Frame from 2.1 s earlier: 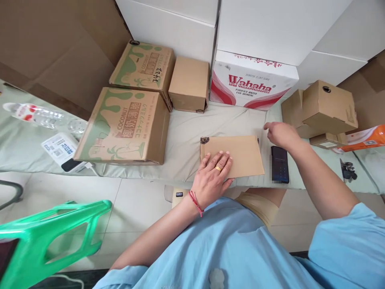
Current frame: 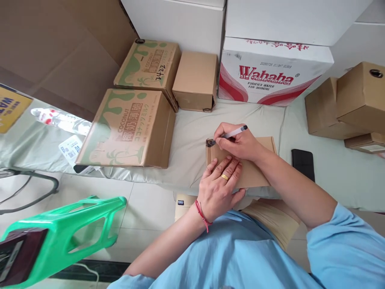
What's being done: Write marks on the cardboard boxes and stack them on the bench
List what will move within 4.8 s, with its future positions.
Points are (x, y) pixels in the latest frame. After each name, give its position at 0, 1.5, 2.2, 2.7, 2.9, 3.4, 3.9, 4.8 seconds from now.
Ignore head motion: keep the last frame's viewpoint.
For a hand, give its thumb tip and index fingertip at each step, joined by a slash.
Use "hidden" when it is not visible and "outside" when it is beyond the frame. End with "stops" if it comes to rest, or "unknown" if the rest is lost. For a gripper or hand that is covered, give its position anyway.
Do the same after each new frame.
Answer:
black and white pen: (231, 133) (232, 131) (236, 127) (305, 143) (286, 164) hidden hidden hidden
black smartphone: (303, 165) (303, 165) (303, 165) (303, 165) (303, 165) (311, 171) (307, 173) (217, 190)
right hand: (219, 141)/(219, 141) (215, 139)/(218, 140) (225, 132)/(228, 136) (298, 137)/(292, 132) (285, 167)/(277, 157) (288, 177)/(314, 171) (289, 179)/(311, 175) (211, 194)/(232, 163)

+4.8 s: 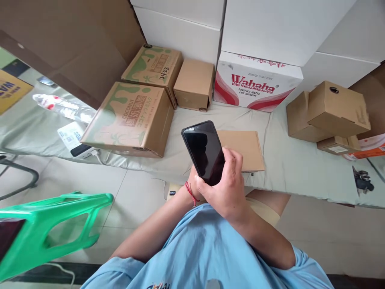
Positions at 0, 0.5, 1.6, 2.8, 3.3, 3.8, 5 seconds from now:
plain brown cardboard box: (239, 149) (239, 149) (228, 152) hidden (367, 92) stops
small plain brown cardboard box: (194, 84) (194, 84) (194, 84) (194, 84) (194, 84) (195, 84) (216, 156)
black smartphone: (205, 153) (215, 152) (278, 165) stops
right hand: (200, 174)/(219, 145) (208, 169)/(232, 144) (259, 154)/(248, 149) unknown

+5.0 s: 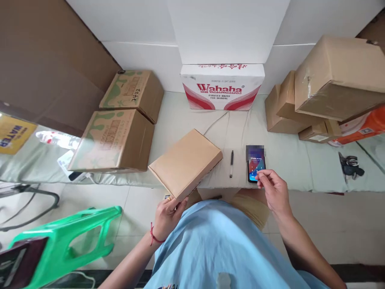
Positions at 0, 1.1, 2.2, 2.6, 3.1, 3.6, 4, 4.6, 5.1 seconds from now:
small plain brown cardboard box: (185, 165) (182, 159) (184, 152) (161, 155) (199, 150) (169, 142) (171, 147) (173, 147) (170, 158)
left hand: (185, 198)/(182, 210) (179, 194)/(181, 196) (165, 177)/(169, 165) (153, 174)/(157, 164) unknown
right hand: (259, 172)/(257, 175) (229, 164)/(229, 160) (228, 175)/(228, 176) (237, 174)/(221, 170) (238, 174)/(239, 157) (219, 184)/(208, 169) (222, 184)/(220, 159) (221, 172)/(214, 172) (239, 168)/(239, 168)

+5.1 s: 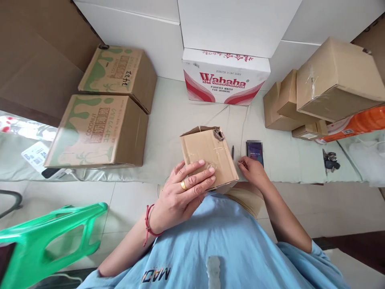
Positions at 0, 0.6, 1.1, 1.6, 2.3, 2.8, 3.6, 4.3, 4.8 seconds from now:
small plain brown cardboard box: (208, 158) (205, 152) (207, 153) (208, 153) (207, 153) (206, 154) (207, 158) (221, 103) (219, 105)
black and white pen: (233, 153) (252, 153) (253, 137) (241, 135) (233, 127) (236, 129) (249, 165) (243, 129) (246, 129)
left hand: (203, 191)/(216, 179) (230, 202)/(235, 177) (226, 183)/(235, 167) (226, 181)/(235, 167) (224, 180)/(237, 168) (223, 180)/(235, 169) (183, 172)/(183, 147) (226, 135)/(230, 115) (218, 142)/(233, 139)
right hand: (239, 164)/(238, 163) (251, 152)/(245, 148) (262, 136)/(257, 132) (244, 127)/(241, 127) (222, 127)/(220, 131) (222, 129)/(220, 134) (237, 159)/(239, 156) (233, 121)/(240, 118) (233, 123)/(242, 120)

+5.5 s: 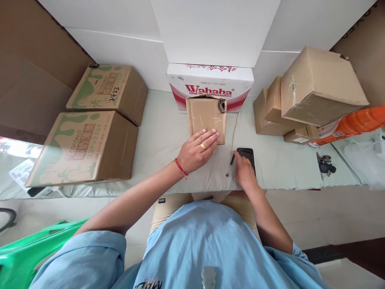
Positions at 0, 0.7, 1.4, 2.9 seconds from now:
small plain brown cardboard box: (206, 120) (208, 120) (212, 120) (195, 121)
black smartphone: (247, 160) (245, 162) (246, 150) (248, 164)
left hand: (210, 149)/(224, 141) (213, 143)/(230, 131) (212, 143)/(228, 133) (199, 145)/(170, 124)
right hand: (240, 168)/(234, 152) (238, 172)/(255, 165) (235, 166)/(255, 148) (240, 170)/(254, 163)

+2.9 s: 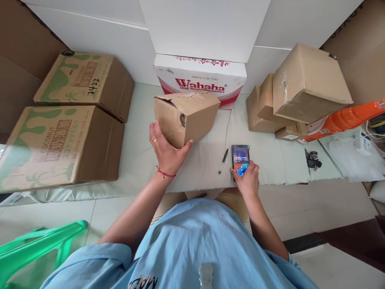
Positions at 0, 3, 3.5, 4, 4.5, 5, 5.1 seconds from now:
small plain brown cardboard box: (186, 118) (289, 165) stops
green-printed coconut carton: (61, 148) (61, 148) (96, 163) (121, 175) (165, 171) (165, 172) (169, 172)
green-printed coconut carton marked 2422: (85, 83) (122, 92) (128, 97) stops
left hand: (192, 142)/(160, 120) (115, 80)/(93, 90) unknown
right hand: (233, 168)/(247, 161) (290, 192)/(297, 189) (279, 183)/(280, 182) (164, 183)/(164, 163) (212, 194)/(211, 191) (198, 209)/(200, 191) (198, 207)/(203, 184)

